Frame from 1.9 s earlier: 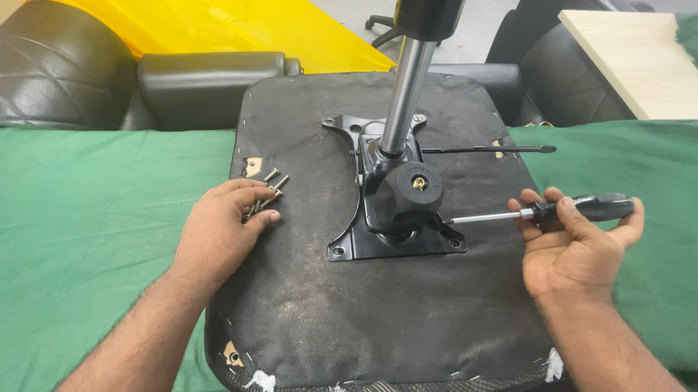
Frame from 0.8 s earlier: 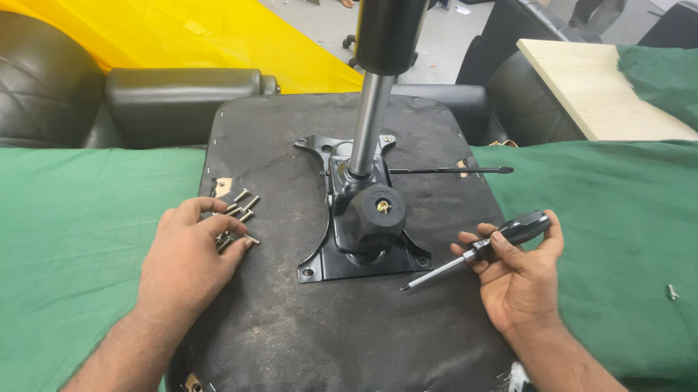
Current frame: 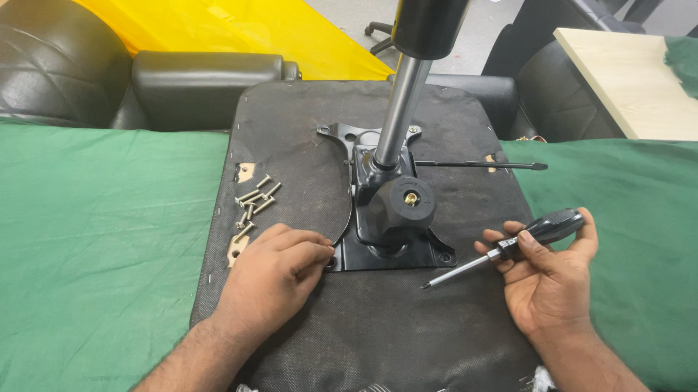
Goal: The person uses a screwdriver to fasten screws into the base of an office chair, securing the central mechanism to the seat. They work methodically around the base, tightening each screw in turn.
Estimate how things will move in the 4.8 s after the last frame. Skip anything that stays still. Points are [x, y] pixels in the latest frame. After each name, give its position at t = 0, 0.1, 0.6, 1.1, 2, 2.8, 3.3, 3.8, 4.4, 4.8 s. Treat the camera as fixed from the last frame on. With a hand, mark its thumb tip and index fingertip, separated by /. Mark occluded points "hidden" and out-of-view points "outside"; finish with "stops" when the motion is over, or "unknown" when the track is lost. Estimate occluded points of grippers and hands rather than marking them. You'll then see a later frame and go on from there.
black-handled screwdriver: [513, 246] [513, 246] [509, 248] [511, 251] [356, 203] [335, 200] [342, 201] [355, 190] stops
left hand: [325, 264]/[328, 255] [326, 267]/[328, 259] [329, 275]/[334, 267] [334, 275]/[337, 260] [333, 276]/[334, 257] [335, 276]/[331, 258] [334, 275]/[333, 259] [335, 272]/[331, 263] [343, 273]/[337, 245] [349, 261]/[336, 254]
right hand: [527, 235]/[583, 210] [526, 235]/[582, 210] [523, 236]/[575, 208] [528, 238]/[586, 199] [357, 219]/[403, 136] [320, 243]/[343, 156] [342, 236]/[366, 138] [356, 213]/[387, 126] [347, 219]/[368, 128] [345, 221]/[372, 132]

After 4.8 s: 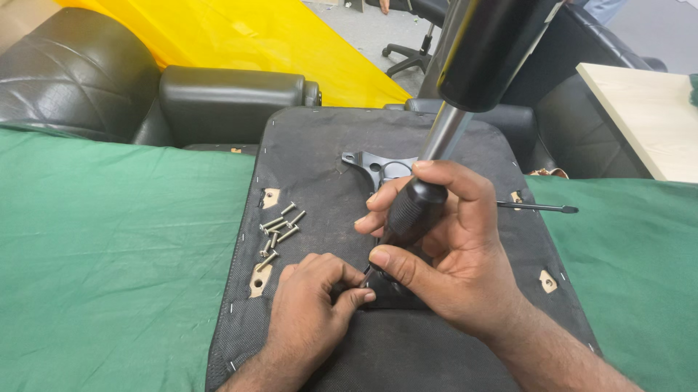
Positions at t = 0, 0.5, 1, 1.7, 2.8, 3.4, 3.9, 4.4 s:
black-handled screwdriver: [398, 232] [396, 231] [398, 231] [401, 227] [382, 216] [379, 191] [382, 230] [397, 217]
left hand: [373, 293]/[359, 285] [358, 290]/[365, 286] [375, 293]/[357, 288] [379, 298]/[363, 270] [371, 279]/[367, 280] [373, 256]/[372, 254] [370, 279]/[368, 280] [376, 289]/[361, 274]
right hand: [381, 260]/[418, 171] [385, 258]/[424, 169] [387, 255]/[423, 174] [386, 251]/[424, 166] [474, 181]/[519, 120] [465, 194]/[492, 141] [474, 160]/[488, 101] [395, 247]/[405, 163]

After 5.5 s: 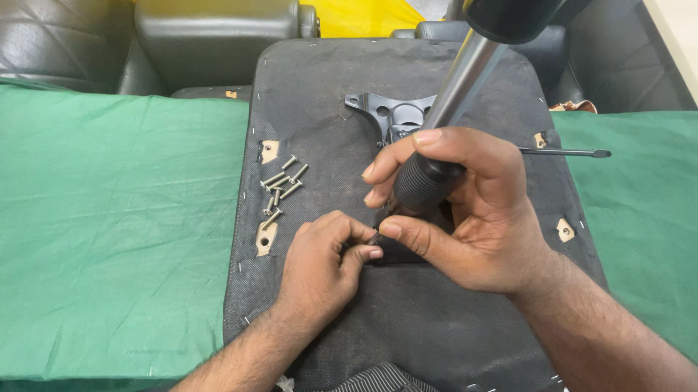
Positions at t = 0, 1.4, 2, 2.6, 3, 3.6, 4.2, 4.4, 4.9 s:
black-handled screwdriver: [406, 198] [401, 201] [405, 204] [394, 200] [403, 203] [387, 207] [409, 201] stops
left hand: [379, 248]/[365, 243] [364, 245]/[375, 247] [376, 255]/[366, 242] [371, 260]/[364, 244] [378, 259]/[358, 244] [355, 253]/[367, 256] [380, 254]/[360, 248] [376, 251]/[369, 243] [386, 267]/[361, 247]
right hand: [391, 229]/[416, 143] [395, 226]/[417, 137] [398, 244]/[434, 147] [396, 233]/[424, 145] [387, 236]/[430, 144] [381, 237]/[417, 146] [382, 245]/[427, 152] [377, 235]/[425, 154] [383, 230]/[430, 150]

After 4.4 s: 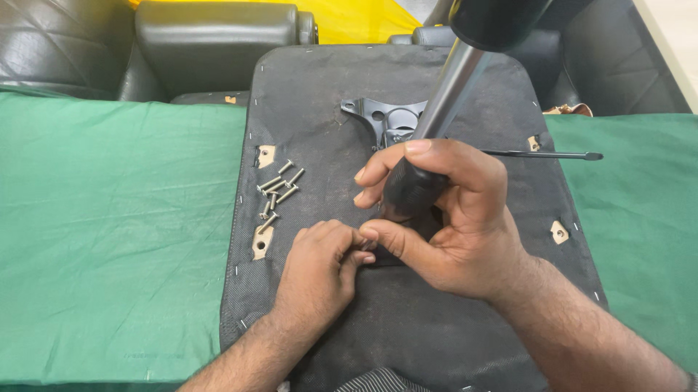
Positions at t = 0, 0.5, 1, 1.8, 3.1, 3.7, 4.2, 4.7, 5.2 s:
black-handled screwdriver: [400, 204] [400, 201] [403, 209] [400, 203] [395, 205] [396, 201] [395, 208] [408, 215] [379, 205]
left hand: [370, 253]/[363, 246] [380, 269]/[356, 250] [367, 257]/[362, 254] [372, 255]/[356, 253] [362, 260]/[360, 244] [364, 259]/[364, 239] [365, 261]/[365, 248] [360, 259]/[359, 253] [373, 263]/[358, 249]
right hand: [368, 236]/[409, 157] [374, 231]/[415, 153] [371, 238]/[405, 160] [375, 238]/[407, 156] [378, 232]/[403, 149] [379, 220]/[401, 142] [364, 238]/[412, 159] [373, 164]/[402, 210] [395, 118]/[373, 168]

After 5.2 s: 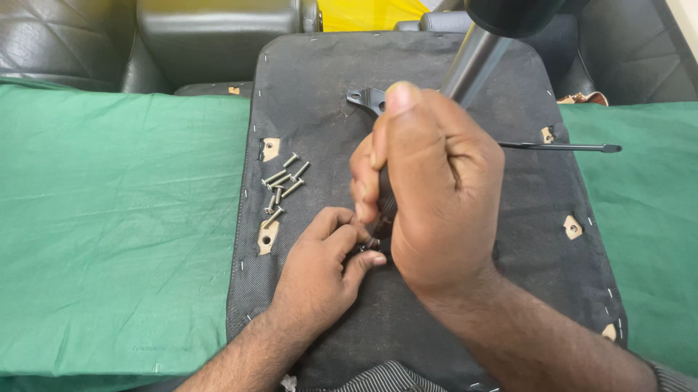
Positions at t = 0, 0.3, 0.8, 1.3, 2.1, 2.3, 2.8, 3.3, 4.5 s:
black-handled screwdriver: [386, 207] [403, 226] [394, 215] [403, 204] [400, 206] [397, 210] [394, 213] [402, 212] [404, 231]
left hand: [380, 260]/[365, 245] [375, 253]/[364, 243] [373, 255]/[364, 247] [370, 256]/[374, 245] [361, 253]/[366, 249] [361, 256]/[369, 249] [360, 251]/[363, 248] [362, 255]/[367, 253] [333, 219]/[333, 202]
right hand: [404, 113]/[380, 167] [366, 167]/[407, 217] [411, 138]/[391, 199] [382, 206]/[422, 234] [384, 211]/[420, 229] [368, 189]/[401, 232] [362, 179]/[394, 218] [374, 156]/[393, 200] [385, 155]/[387, 203]

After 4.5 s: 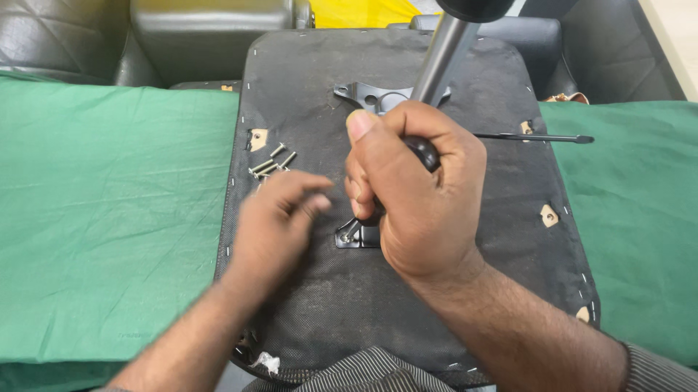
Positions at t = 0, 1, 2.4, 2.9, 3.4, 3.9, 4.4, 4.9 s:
black-handled screwdriver: [387, 196] [654, 245] [583, 203] [573, 188] [563, 163] [574, 168] [581, 170] [584, 171]
silver screw: [346, 237] hidden [358, 224] stops
silver screw: [277, 150] [446, 266] hidden hidden hidden hidden hidden hidden
left hand: [326, 201]/[325, 184] [421, 265]/[453, 251] [480, 230]/[475, 203] [478, 226]/[472, 210] [479, 229]/[473, 207] [476, 229]/[475, 208] [476, 230]/[476, 204] [480, 236]/[486, 203]
right hand: [369, 124]/[372, 171] outside [686, 142]/[647, 143] [663, 124]/[622, 119] [616, 136]/[597, 124] [539, 189]/[668, 114] [528, 196]/[679, 127] [569, 183]/[691, 118]

